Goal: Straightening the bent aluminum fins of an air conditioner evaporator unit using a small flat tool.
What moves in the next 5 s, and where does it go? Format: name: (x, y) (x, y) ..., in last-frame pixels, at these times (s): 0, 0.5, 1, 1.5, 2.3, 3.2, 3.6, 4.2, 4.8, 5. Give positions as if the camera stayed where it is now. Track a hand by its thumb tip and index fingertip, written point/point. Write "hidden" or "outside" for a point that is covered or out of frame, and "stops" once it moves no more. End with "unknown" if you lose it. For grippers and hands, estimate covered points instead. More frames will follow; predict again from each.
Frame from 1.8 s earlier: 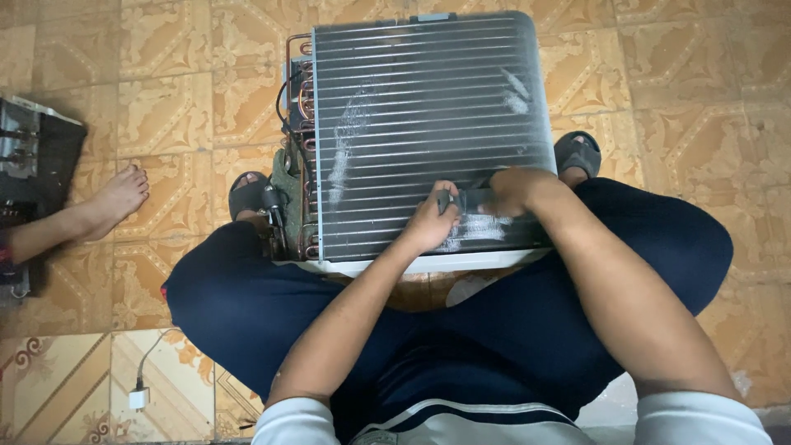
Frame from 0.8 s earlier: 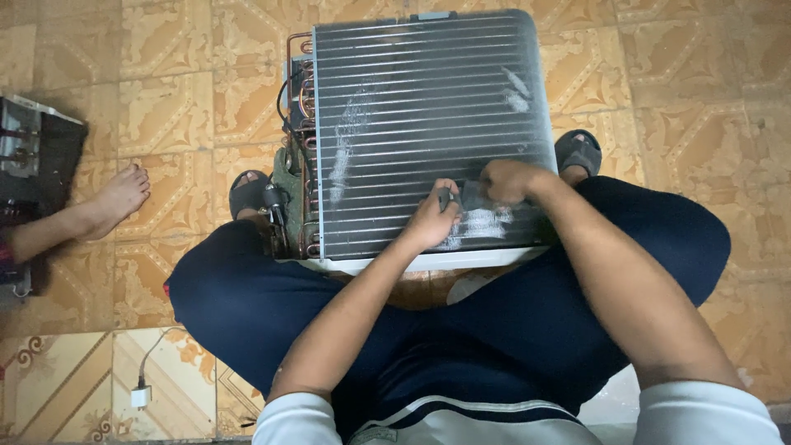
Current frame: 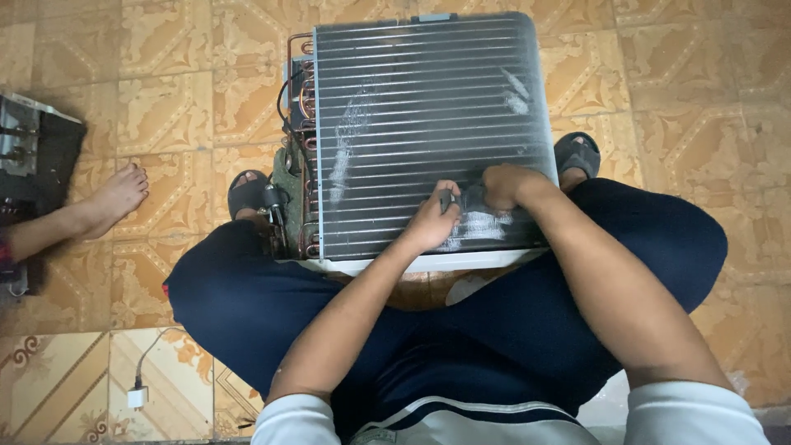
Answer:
flat grey metal scraper: (476, 198) (474, 199) (477, 196) (474, 197) (474, 196) (474, 191) (472, 194) (486, 186) (475, 191) (475, 191)
right hand: (496, 199)/(501, 207) (493, 202)/(499, 206) (492, 190)/(499, 197) (494, 198)/(498, 205) (497, 193)/(500, 200) (489, 188)/(495, 196) (490, 187)/(497, 197) (498, 177)/(504, 184) (490, 183)/(495, 192) (490, 183)/(496, 194)

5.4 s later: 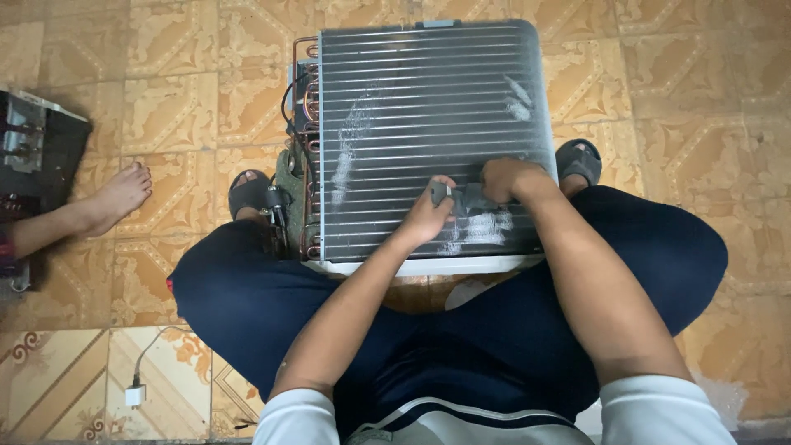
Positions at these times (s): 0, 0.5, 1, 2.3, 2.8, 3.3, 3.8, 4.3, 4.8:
narrow flat metal plate: (440, 193) (441, 191) (441, 190) (441, 194) (433, 187) (426, 181) stops
flat grey metal scraper: (476, 195) (472, 196) (474, 197) (478, 184) (493, 140) (495, 140) (490, 142) (489, 190) (459, 204)
left hand: (451, 202)/(455, 187) (450, 199)/(460, 180) (451, 199)/(458, 179) (450, 197)/(456, 181) (427, 169)/(435, 151) (431, 215)/(461, 201) (434, 217)/(458, 203) (433, 218)/(456, 201) (437, 216)/(440, 205)
right hand: (492, 187)/(498, 197) (492, 185)/(496, 196) (496, 191)/(501, 200) (489, 174)/(492, 178) (483, 166)/(511, 146) (490, 151)/(514, 137) (484, 156)/(506, 139) (491, 205)/(513, 183) (460, 219)/(483, 211)

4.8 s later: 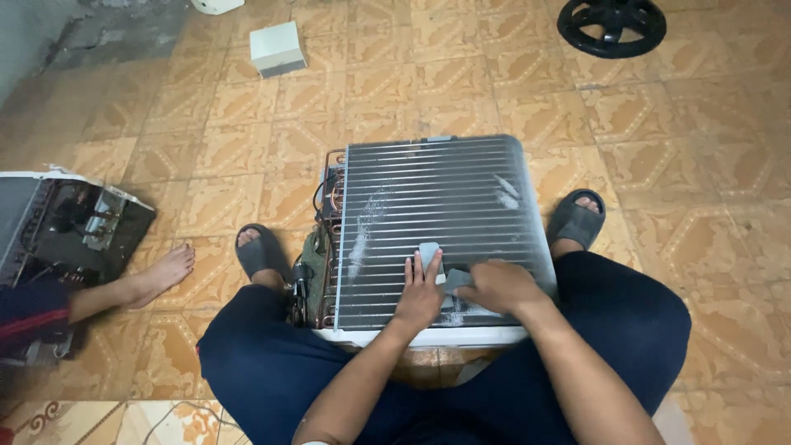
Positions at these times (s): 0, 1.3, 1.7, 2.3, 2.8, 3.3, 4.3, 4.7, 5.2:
narrow flat metal plate: (431, 261) (439, 262) (436, 261) (434, 253) (436, 270) (437, 274) stops
flat grey metal scraper: (459, 281) (447, 297) (466, 290) (496, 254) (474, 277) (470, 279) (468, 280) (472, 274) (469, 282)
left hand: (443, 293)/(445, 283) (451, 303)/(456, 263) (437, 303)/(454, 282) (437, 287)/(459, 255) (449, 273)/(458, 264) (449, 274)/(455, 268) stops
right hand: (460, 294)/(481, 288) (450, 305)/(466, 301) (469, 296)/(489, 291) (506, 270)/(517, 257) (490, 280)/(500, 288) (487, 284)/(495, 292) (487, 281)/(492, 290) (485, 275)/(491, 285) (486, 283)/(493, 288)

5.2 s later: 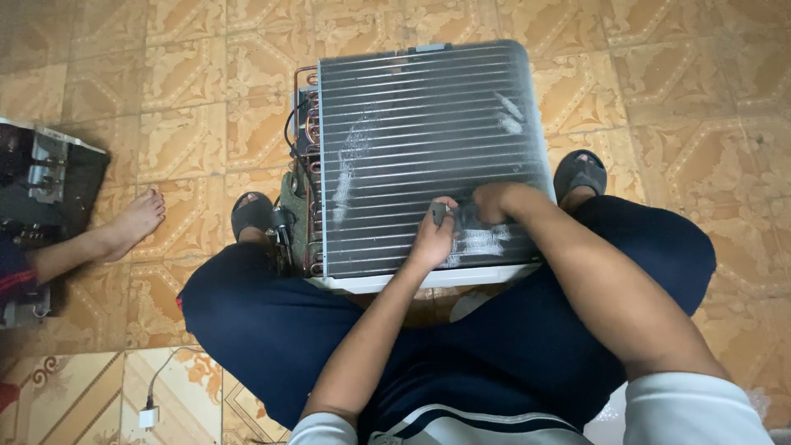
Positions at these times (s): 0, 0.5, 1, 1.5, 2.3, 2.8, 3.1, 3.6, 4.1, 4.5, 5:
flat grey metal scraper: (468, 216) (473, 212) (467, 214) (481, 204) (470, 211) (469, 213) (468, 213) (476, 206) (471, 210) stops
right hand: (488, 217)/(495, 220) (493, 206)/(499, 210) (486, 212)/(491, 218) (496, 201)/(502, 208) (489, 207)/(496, 215) (489, 208)/(494, 216) (482, 212)/(490, 216) (489, 201)/(494, 206) stops

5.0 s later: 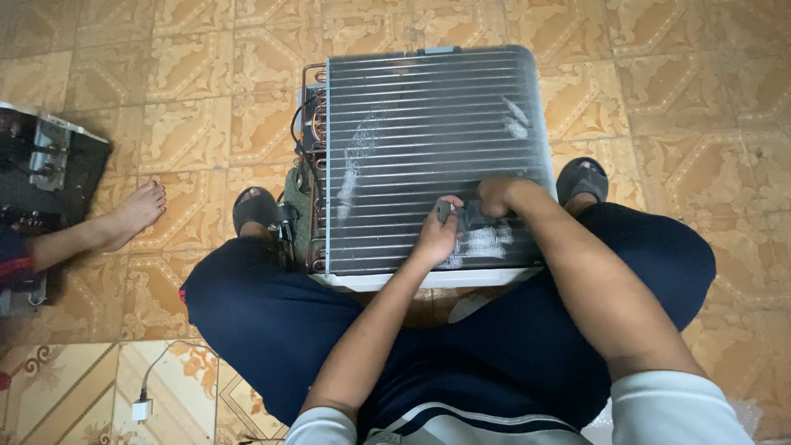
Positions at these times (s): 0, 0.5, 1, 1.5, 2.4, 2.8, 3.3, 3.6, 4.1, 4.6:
right hand: (490, 206)/(497, 214) (484, 205)/(486, 207) (502, 207)/(507, 213) (497, 204)/(505, 209) (495, 213)/(500, 219) (492, 214)/(498, 220) (486, 199)/(487, 200) (489, 210)/(489, 209) (487, 212)/(491, 215) (488, 213)/(494, 218)

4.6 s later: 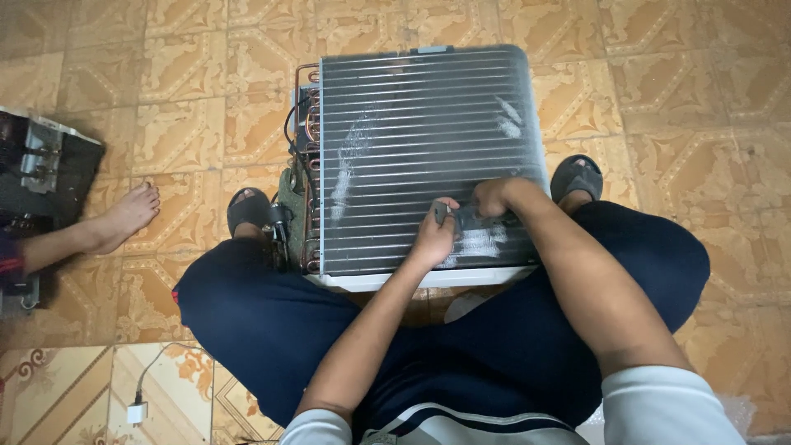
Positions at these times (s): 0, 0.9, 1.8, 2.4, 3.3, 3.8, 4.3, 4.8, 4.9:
right hand: (483, 211)/(489, 215) (473, 215)/(480, 217) (486, 208)/(491, 213) (485, 199)/(485, 199) (487, 212)/(488, 214) (484, 215)/(491, 213) (486, 213)/(492, 214) (484, 208)/(487, 211) (483, 207)/(486, 209)

